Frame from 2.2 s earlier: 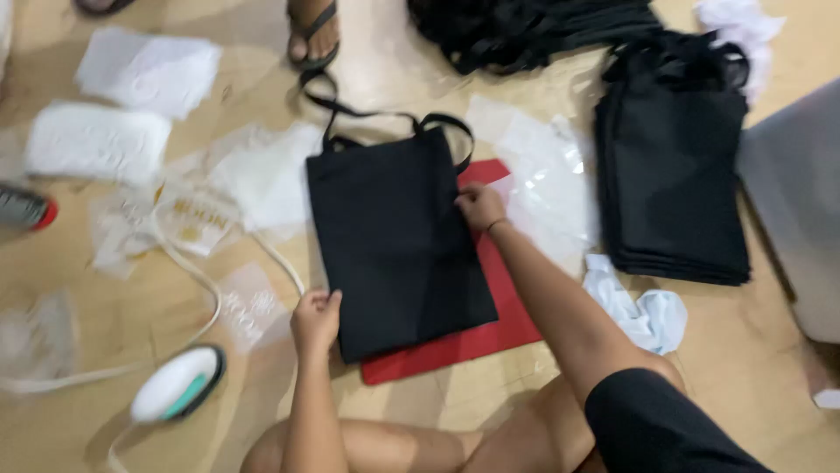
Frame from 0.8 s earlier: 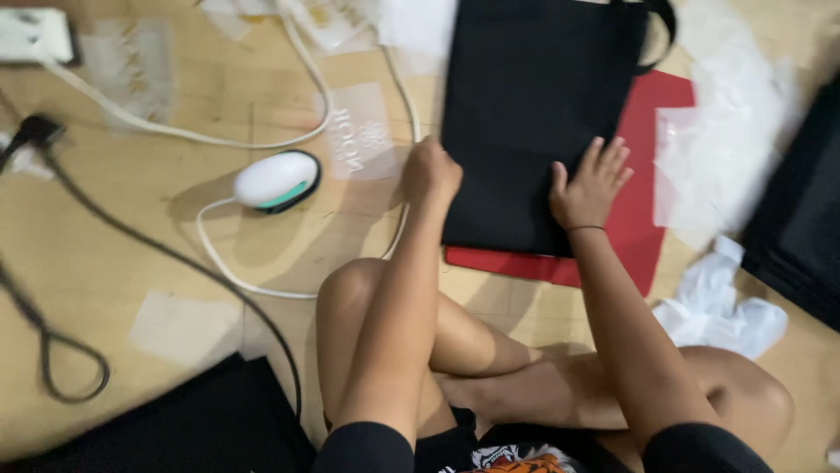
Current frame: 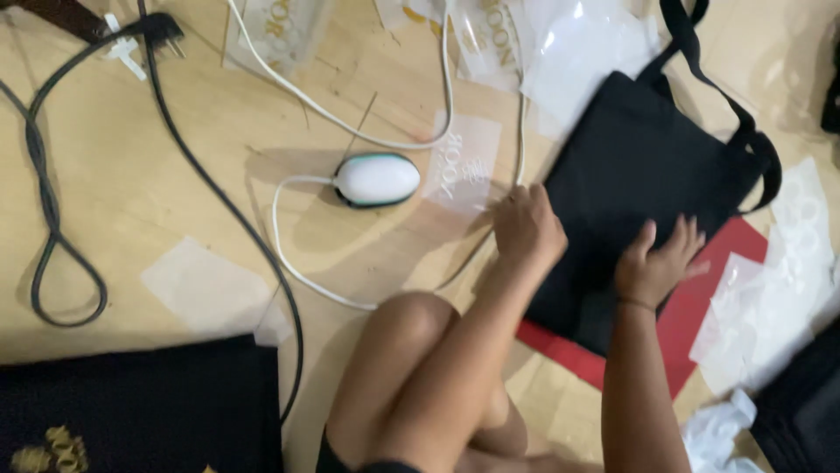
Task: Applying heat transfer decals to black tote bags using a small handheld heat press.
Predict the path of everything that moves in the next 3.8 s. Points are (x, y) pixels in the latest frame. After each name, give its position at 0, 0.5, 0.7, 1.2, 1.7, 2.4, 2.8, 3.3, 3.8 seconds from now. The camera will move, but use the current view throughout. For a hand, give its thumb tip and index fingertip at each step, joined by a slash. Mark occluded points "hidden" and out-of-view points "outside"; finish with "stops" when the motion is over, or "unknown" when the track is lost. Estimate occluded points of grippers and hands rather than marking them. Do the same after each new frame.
black tote bag: (637, 210) (612, 247) stops
yellow floral decal sheet: hidden hidden hidden (615, 141) (657, 339) (696, 351) (720, 355) (713, 346) (709, 345)
left hand: (551, 211)/(539, 196) (556, 133)/(535, 112) (554, 141)/(536, 122) (580, 180)/(567, 159) (641, 325)/(641, 309) (685, 372)/(714, 337) (694, 374)/(721, 327) (692, 364)/(708, 322) (693, 374)/(707, 325)

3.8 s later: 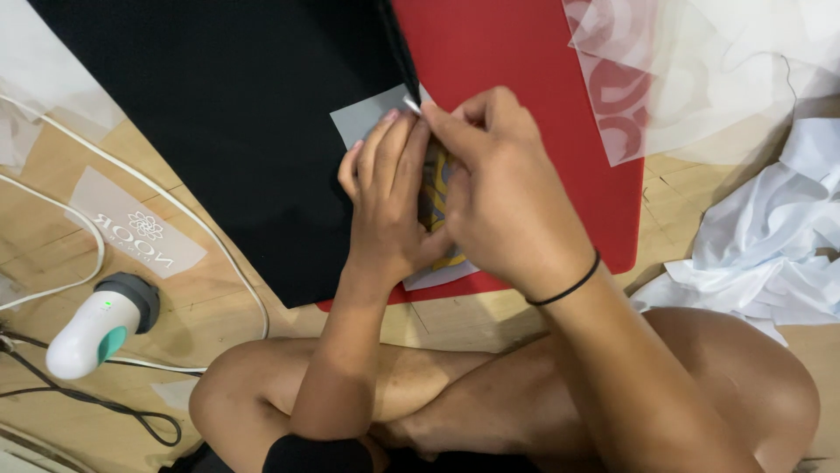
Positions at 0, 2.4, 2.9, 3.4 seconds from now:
yellow floral decal sheet: (417, 188) (420, 188) (417, 188) (399, 183)
left hand: (474, 205)/(426, 123) (480, 221)/(427, 119) (476, 226)/(417, 127) (458, 218)/(376, 124)

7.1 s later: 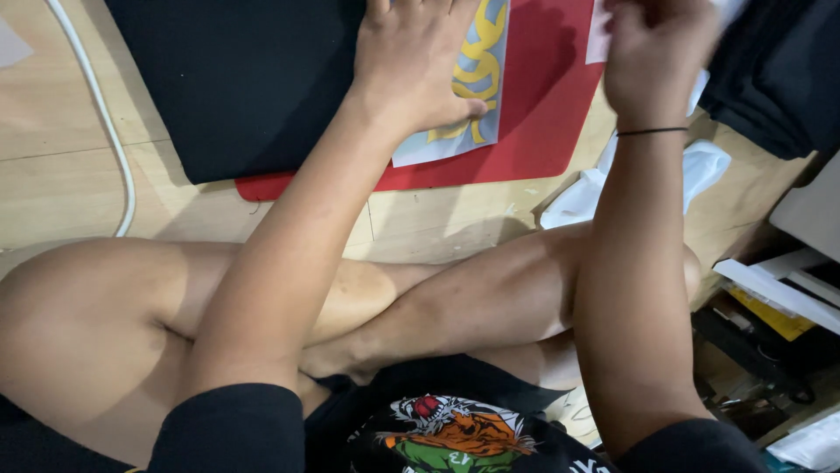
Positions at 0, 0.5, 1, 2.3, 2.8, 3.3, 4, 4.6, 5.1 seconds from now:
yellow floral decal sheet: hidden hidden (448, 55) (453, 52) (456, 55) (468, 42) (441, 65) (439, 65) (441, 75)
right hand: outside (607, 16)/(600, 6) (521, 59)/(513, 51) (548, 33)/(554, 21) (514, 59)/(518, 44) (510, 51)/(512, 36) (481, 99)/(474, 94) (481, 104)/(475, 98) (476, 88)/(476, 85)

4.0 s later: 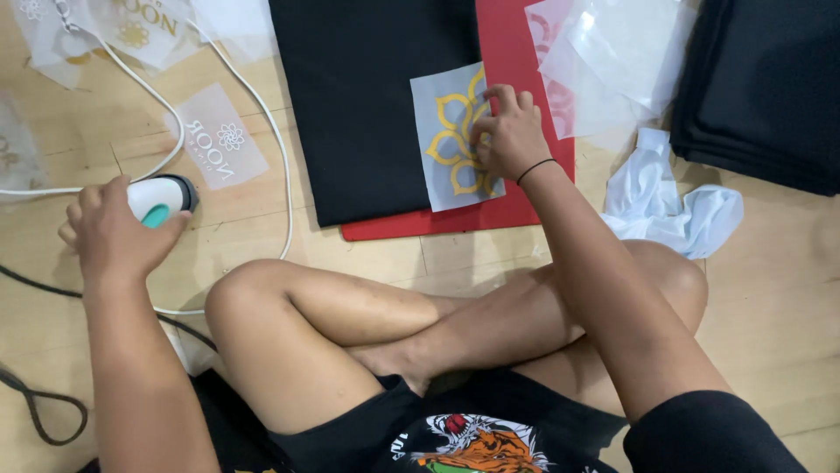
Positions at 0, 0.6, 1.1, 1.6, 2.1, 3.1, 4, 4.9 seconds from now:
yellow floral decal sheet: (458, 137) (458, 137) (462, 143) (452, 113) stops
white and teal mini heat press: (155, 201) (342, 86) (484, 54) (477, 59) (479, 74) (519, 154) (513, 130) (481, 131)
left hand: (181, 221)/(127, 187) (344, 99)/(331, 75) (479, 62)/(480, 47) (479, 75)/(478, 47) (477, 92)/(480, 60) (524, 156)/(519, 143) (520, 140)/(510, 133) (476, 138)/(478, 121)
right hand: (484, 147)/(476, 145) (485, 151)/(479, 148) (479, 142)/(478, 140) (568, 157)/(574, 149) (574, 130)/(580, 121) (543, 133)/(565, 113) (491, 128)/(506, 108) (424, 197)/(429, 175)

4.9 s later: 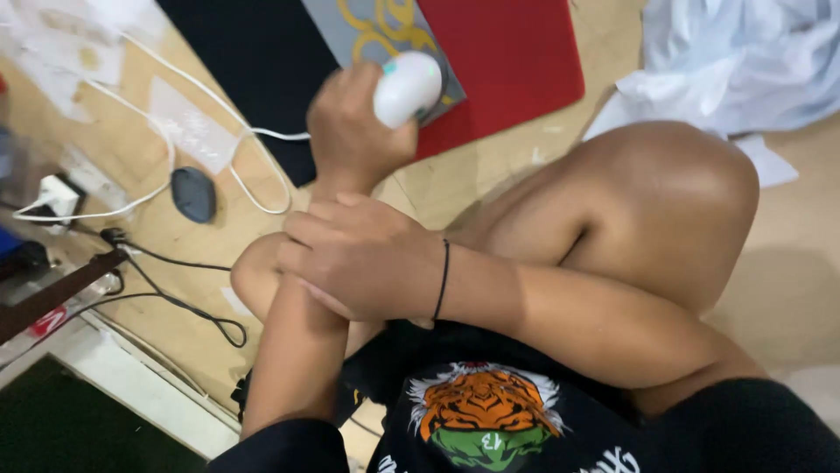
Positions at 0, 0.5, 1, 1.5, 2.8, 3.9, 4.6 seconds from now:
white and teal mini heat press: (403, 89) (412, 79) (375, 84) (369, 74) (366, 50) (394, 40) (400, 31)
left hand: (405, 99)/(388, 82) (408, 101)/(395, 86) (366, 91)/(353, 81) (364, 92)/(350, 82) (369, 70)/(350, 54) (389, 57)/(376, 34) (398, 40)/(381, 6)
right hand: (311, 282)/(296, 264) (291, 298)/(283, 271) (273, 256)/(271, 225) (260, 206)/(262, 185) (274, 246)/(272, 223) (271, 193)/(282, 184) (280, 203)/(281, 193)

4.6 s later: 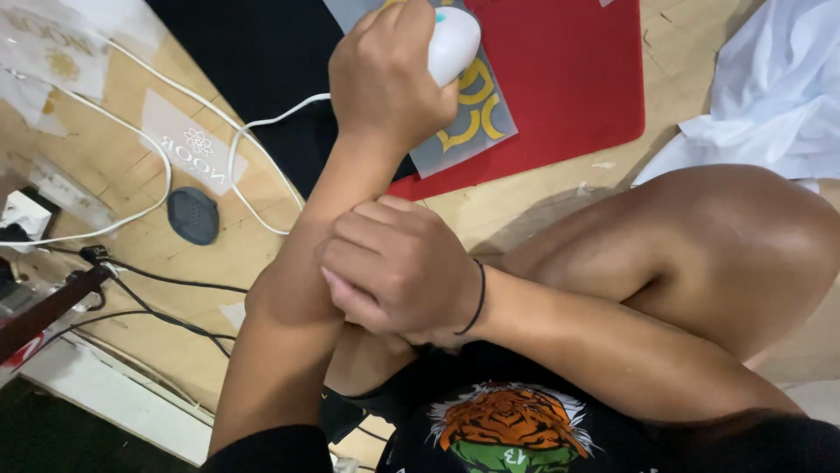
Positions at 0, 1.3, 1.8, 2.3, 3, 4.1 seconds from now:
white and teal mini heat press: (445, 46) outside outside (381, 17) (402, 33) (416, 65)
left hand: (439, 55)/(428, 20) outside outside (369, 4)/(360, 31) (403, 48)/(387, 7) (408, 79)/(389, 61)
right hand: (332, 267)/(334, 258) (329, 281)/(329, 267) (334, 253)/(345, 252) (324, 252)/(328, 240) (318, 244)/(323, 236) (330, 305)/(321, 282)

